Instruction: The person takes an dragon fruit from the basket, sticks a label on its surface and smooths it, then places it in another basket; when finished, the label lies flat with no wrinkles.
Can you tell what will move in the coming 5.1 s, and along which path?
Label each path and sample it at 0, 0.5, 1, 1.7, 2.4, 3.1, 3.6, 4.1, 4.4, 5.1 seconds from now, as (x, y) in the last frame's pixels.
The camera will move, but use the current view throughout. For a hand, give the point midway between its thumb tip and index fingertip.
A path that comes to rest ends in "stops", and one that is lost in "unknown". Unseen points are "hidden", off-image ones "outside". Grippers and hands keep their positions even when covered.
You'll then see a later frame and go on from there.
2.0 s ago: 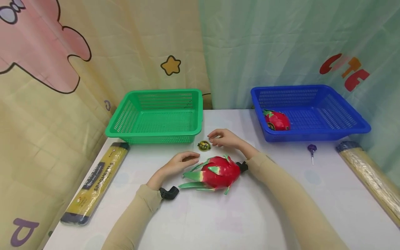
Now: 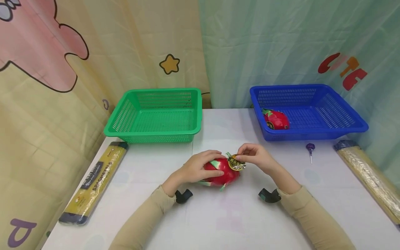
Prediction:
round black and gold label: (236, 163) (228, 166) (227, 169) (226, 166) stops
left hand: (223, 166) (219, 161) (218, 161) (220, 165) (223, 165) (221, 161) (219, 158) stops
right hand: (236, 158) (229, 162) (227, 164) (221, 156) (222, 156) (222, 153) (222, 153) (222, 155) (224, 154) (222, 157)

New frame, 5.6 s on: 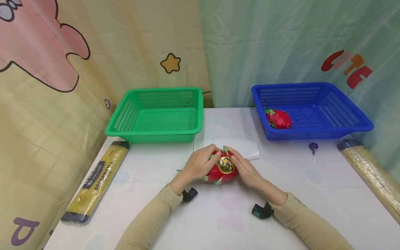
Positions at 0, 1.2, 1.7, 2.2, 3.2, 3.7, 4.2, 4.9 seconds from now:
round black and gold label: (226, 165) (226, 166) (228, 169) (227, 170) (225, 173) stops
left hand: (219, 155) (220, 157) (221, 159) (220, 159) (223, 167) (223, 171) (219, 165) (220, 169)
right hand: (227, 153) (221, 160) (221, 161) (226, 157) (224, 160) (223, 164) (225, 165) (224, 167)

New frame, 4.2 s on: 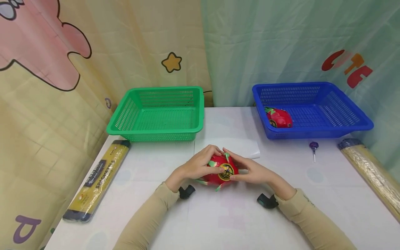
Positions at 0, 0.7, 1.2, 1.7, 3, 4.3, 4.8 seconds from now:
large red dragon fruit: (219, 169) (220, 170) (220, 170) (219, 170) (220, 170) (237, 178) (287, 151)
round black and gold label: (226, 172) (226, 172) (226, 173) (226, 173) (227, 171) (248, 183) (309, 156)
left hand: (220, 164) (221, 168) (220, 167) (220, 164) (223, 166) (231, 155) (238, 131)
right hand: (226, 164) (225, 166) (226, 168) (226, 167) (227, 167) (248, 175) (306, 150)

